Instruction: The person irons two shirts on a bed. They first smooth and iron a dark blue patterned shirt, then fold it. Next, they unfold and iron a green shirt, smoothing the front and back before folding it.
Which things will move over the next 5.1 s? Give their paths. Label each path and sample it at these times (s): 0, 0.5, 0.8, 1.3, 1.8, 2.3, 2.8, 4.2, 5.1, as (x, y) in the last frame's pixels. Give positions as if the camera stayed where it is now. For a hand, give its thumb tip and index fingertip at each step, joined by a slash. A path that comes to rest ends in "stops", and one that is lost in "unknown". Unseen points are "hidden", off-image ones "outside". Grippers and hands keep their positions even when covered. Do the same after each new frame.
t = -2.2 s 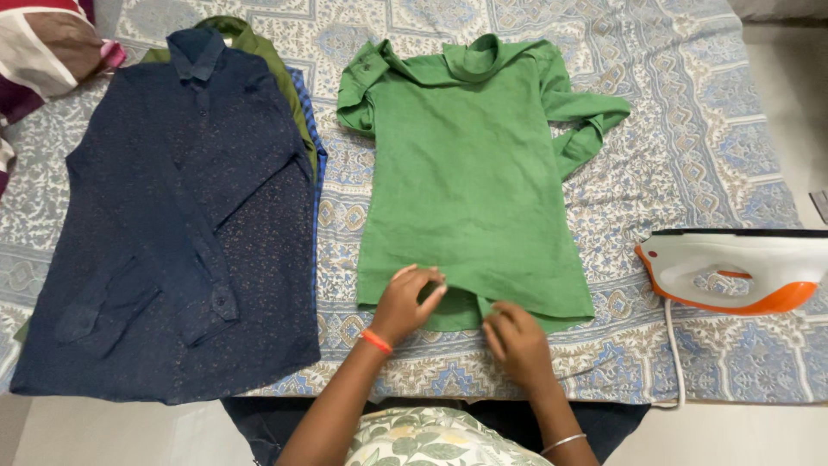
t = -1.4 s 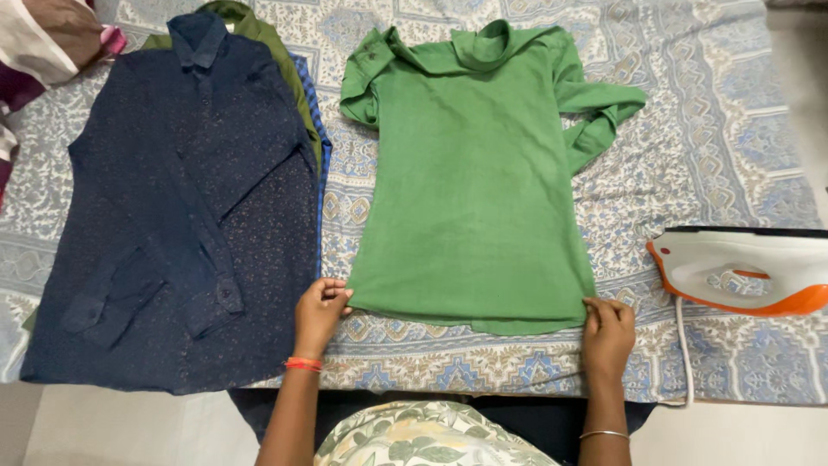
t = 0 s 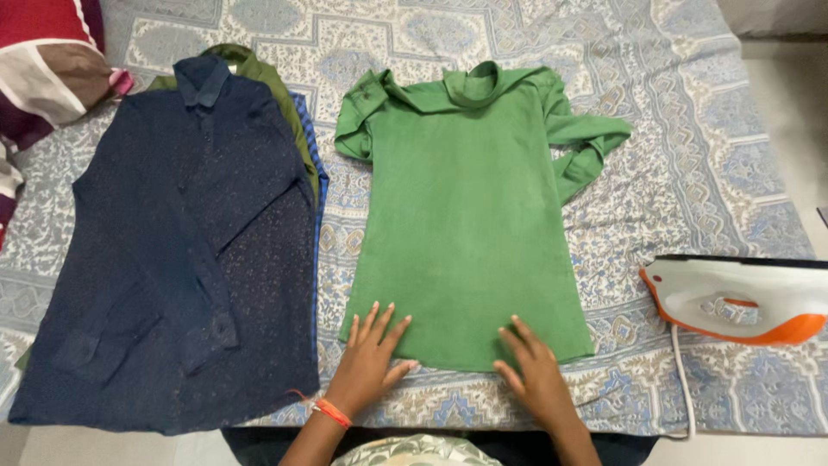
green long-sleeved shirt: (466, 220) (459, 212) (453, 201) (456, 187) (465, 168) (455, 158) (464, 158) (463, 164) (469, 195)
left hand: (414, 363)/(407, 316) (353, 182)/(336, 162) (339, 125)/(340, 127) (366, 93)/(354, 48) (368, 53)/(358, 20) (380, 46)/(381, 19) (417, 83)/(407, 47) (412, 169)/(400, 135) (363, 291)/(362, 268)
right hand: (497, 364)/(504, 328) (578, 199)/(586, 186) (578, 180)/(583, 164) (601, 122)/(613, 111) (639, 80)/(650, 63) (503, 42)/(511, 12) (514, 59)/(521, 34) (521, 84)/(532, 61) (568, 322)/(579, 303)

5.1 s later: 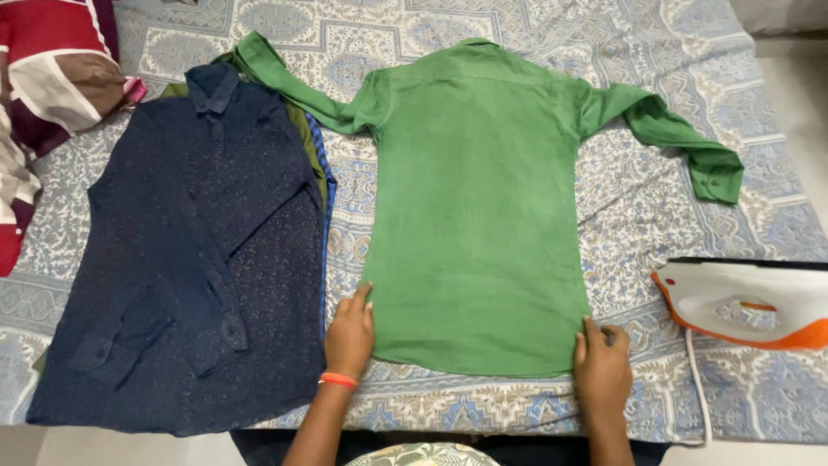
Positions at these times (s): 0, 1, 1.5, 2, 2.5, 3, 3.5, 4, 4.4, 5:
white and orange iron: hidden (756, 302) (680, 259) (509, 203) (533, 171) (541, 333) (513, 256) (492, 190) (474, 291) (428, 265)
left hand: (370, 305)/(369, 282) (472, 330)/(460, 283) (475, 323)/(462, 282) (481, 315)/(474, 268) (479, 311)/(474, 263) (467, 312)/(453, 262) (443, 314)/(424, 267) (441, 313)/(420, 266) (435, 309)/(405, 263) (406, 312)/(367, 273)
right hand: (578, 337)/(589, 318) (660, 336)/(697, 347) (683, 268)/(714, 270) (512, 181)/(534, 178) (535, 140)/(558, 136) (547, 320)/(552, 303) (510, 231)/(532, 229) (485, 166)/(504, 162) (471, 278)/(477, 253) (416, 249)/(432, 233)

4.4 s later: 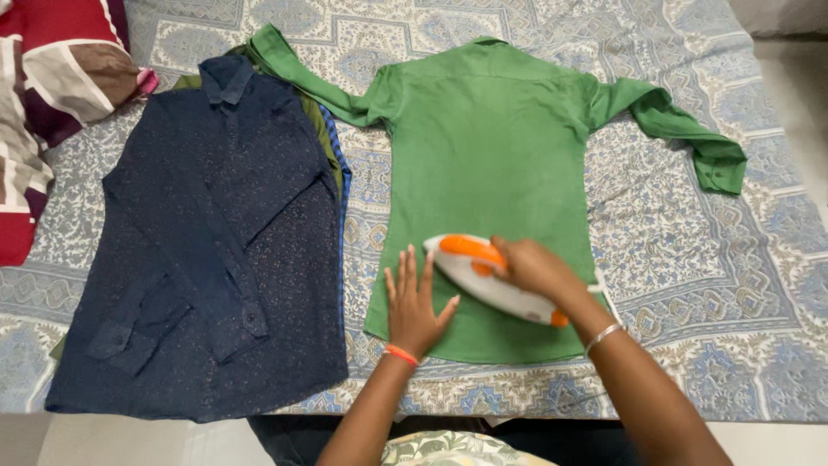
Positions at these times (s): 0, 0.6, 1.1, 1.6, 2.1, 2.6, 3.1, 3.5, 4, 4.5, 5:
white and orange iron: (494, 280) (448, 255) (468, 337) (557, 322) (479, 211) (487, 221) (583, 331) (539, 259) (485, 151) (464, 82) (496, 125)
left hand: (455, 298)/(426, 253) (429, 300)/(389, 262) (405, 306)/(374, 267) (460, 282)/(428, 243) (480, 302)/(443, 245) (479, 303)/(442, 246) (494, 320)/(479, 265) (505, 335)/(506, 296) (481, 172)/(459, 143) (489, 176)/(452, 145) (487, 186)/(443, 155)
right hand: (490, 267)/(495, 243) (435, 240)/(451, 224) (468, 332)/(472, 305) (557, 313)/(576, 299) (473, 191)/(494, 187) (483, 195)/(502, 187) (581, 307)/(606, 301) (537, 241)/(556, 239) (485, 127)/(506, 126) (452, 57)/(470, 57) (490, 104)/(513, 100)

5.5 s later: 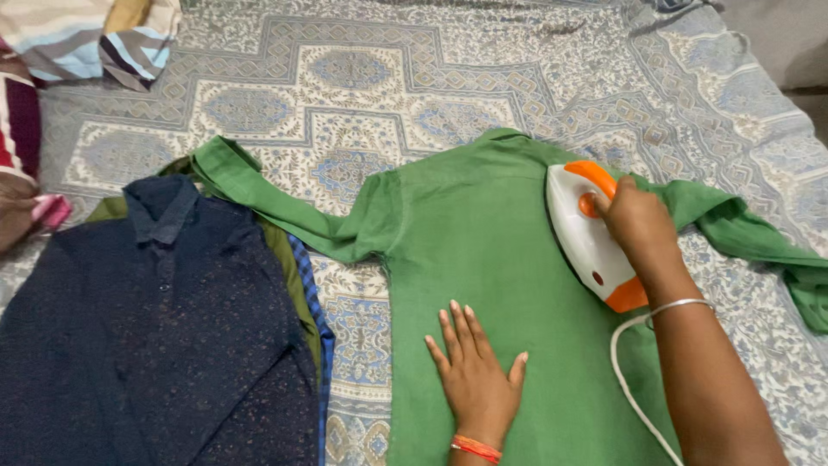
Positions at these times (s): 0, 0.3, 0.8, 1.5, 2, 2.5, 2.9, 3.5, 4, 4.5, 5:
white and orange iron: (593, 236) (600, 224) (636, 241) (593, 238) (558, 213) (517, 220) (485, 222) (615, 271) (616, 419) (522, 386) outside
left hand: (522, 353)/(463, 310) (522, 354)/(462, 311) (523, 357)/(463, 311) (523, 359)/(467, 312) (526, 361)/(468, 312) (527, 359)/(468, 313) (523, 342)/(456, 306) (524, 340)/(455, 304) (519, 349)/(453, 314) outside/(425, 450) outside/(429, 460)
right hand: (590, 199)/(620, 200) (597, 184)/(625, 190) (639, 199)/(669, 206) (584, 207)/(607, 208) (553, 182)/(571, 183) (502, 192)/(521, 186) (469, 199)/(485, 188) (606, 234)/(638, 239) (622, 400)/(634, 386) (505, 362)/(519, 337) outside

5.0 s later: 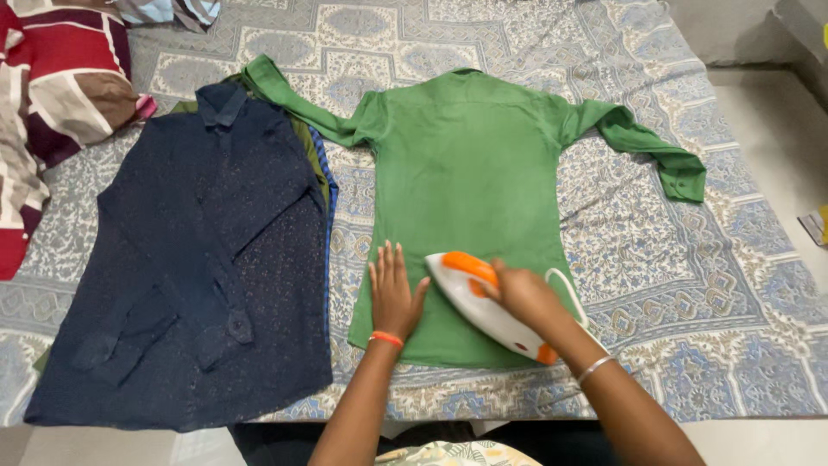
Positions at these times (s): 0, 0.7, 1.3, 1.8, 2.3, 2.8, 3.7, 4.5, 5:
white and orange iron: (486, 306) (537, 257) (482, 306) (522, 334) (596, 297) (737, 252) (727, 236) (705, 233) (705, 233)
left hand: (429, 278)/(395, 245) (436, 283)/(402, 248) (435, 288)/(411, 245) (434, 285)/(411, 248) (431, 283)/(410, 251) (432, 283)/(412, 252) (427, 280)/(408, 250) (424, 294)/(408, 260) (417, 311)/(402, 279)
right hand: (478, 285)/(495, 274) (529, 232)/(551, 232) (459, 311)/(471, 288) (508, 321)/(529, 310) (602, 290)/(609, 290) (720, 285)/(759, 280) (690, 262)/(731, 259) (577, 203)/(582, 192) (612, 161)/(624, 148)

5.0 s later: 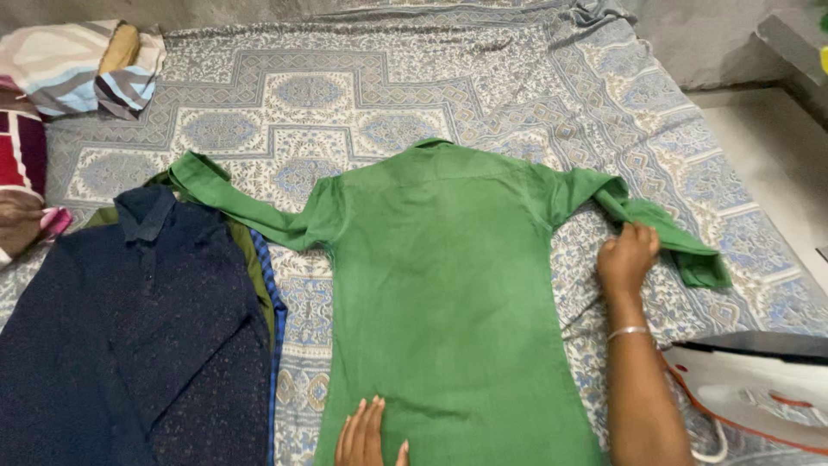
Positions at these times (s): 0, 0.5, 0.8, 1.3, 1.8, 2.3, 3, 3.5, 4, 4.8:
green long-sleeved shirt: (444, 311) (431, 358) (431, 367) (427, 352) (418, 361) (404, 376) (410, 401) outside (499, 368) (411, 241)
left hand: (399, 441)/(377, 402) (453, 449)/(427, 397) (430, 464)/(423, 437) (352, 461)/(364, 444) (350, 447)/(354, 415) outside/(399, 432) outside/(381, 454) outside/(291, 452) (283, 261)/(296, 224) (345, 299)/(305, 289)
right hand: (613, 238)/(626, 222) (476, 458)/(470, 438) (469, 463)/(460, 443) (418, 389)/(413, 367) (411, 426)/(405, 415) (410, 315)/(406, 311) (382, 283)/(380, 281) (735, 312)/(713, 278) (788, 209)/(780, 184) (635, 252)/(636, 238)

